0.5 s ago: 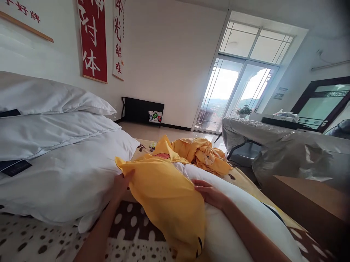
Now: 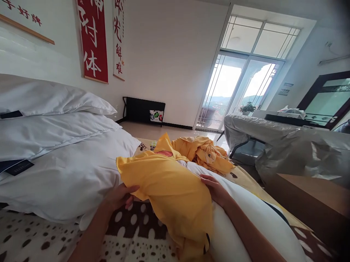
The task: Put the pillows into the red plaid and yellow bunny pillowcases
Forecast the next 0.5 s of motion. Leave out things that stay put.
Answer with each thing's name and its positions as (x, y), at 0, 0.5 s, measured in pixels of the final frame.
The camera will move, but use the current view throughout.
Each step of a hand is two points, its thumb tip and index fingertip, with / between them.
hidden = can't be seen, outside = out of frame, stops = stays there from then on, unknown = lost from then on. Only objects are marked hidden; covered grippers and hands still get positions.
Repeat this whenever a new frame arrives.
left hand: (140, 187)/(136, 195) (148, 209)/(137, 221)
right hand: (199, 180)/(199, 177) (196, 184)/(197, 184)

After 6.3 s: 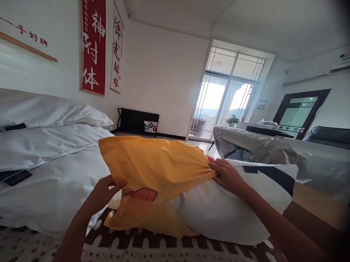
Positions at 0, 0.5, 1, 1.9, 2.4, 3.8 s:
right hand: (210, 171)/(208, 171) (209, 173)/(211, 175) (209, 173)/(211, 175) (210, 175)/(210, 172) (198, 171)/(202, 165) unknown

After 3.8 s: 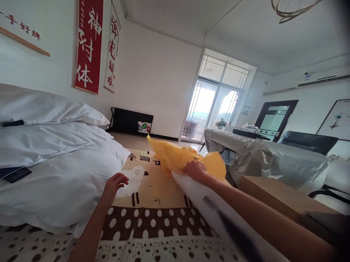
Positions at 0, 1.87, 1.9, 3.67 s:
yellow bunny pillowcase: hidden (166, 167) (166, 167) (167, 179)
white pillow with navy corner: hidden (156, 206) (156, 205) (161, 220)
left hand: (126, 175)/(124, 180) (139, 183)/(141, 181) (140, 183)/(144, 178) (140, 194)/(133, 205)

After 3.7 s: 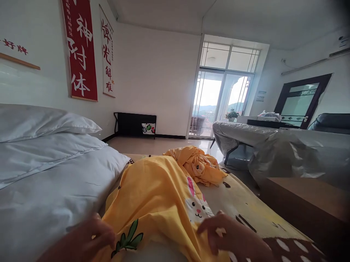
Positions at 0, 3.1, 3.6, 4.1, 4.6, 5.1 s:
yellow bunny pillowcase: (156, 200) hidden hidden (155, 200) (160, 203) (155, 183)

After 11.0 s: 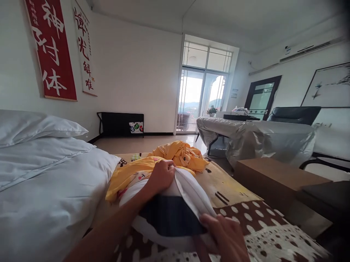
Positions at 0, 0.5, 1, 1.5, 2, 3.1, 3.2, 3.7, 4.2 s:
yellow bunny pillowcase: (137, 175) (137, 175) (141, 180) (130, 187) hidden (141, 185) (141, 184) (141, 181) (144, 183)
white pillow with navy corner: (172, 207) (172, 211) (174, 218) (190, 220) (183, 214) (180, 229) (180, 221) stops
left hand: (170, 168)/(174, 173) (172, 174)/(171, 177) (164, 193)/(171, 191) (167, 194)/(175, 193) unknown

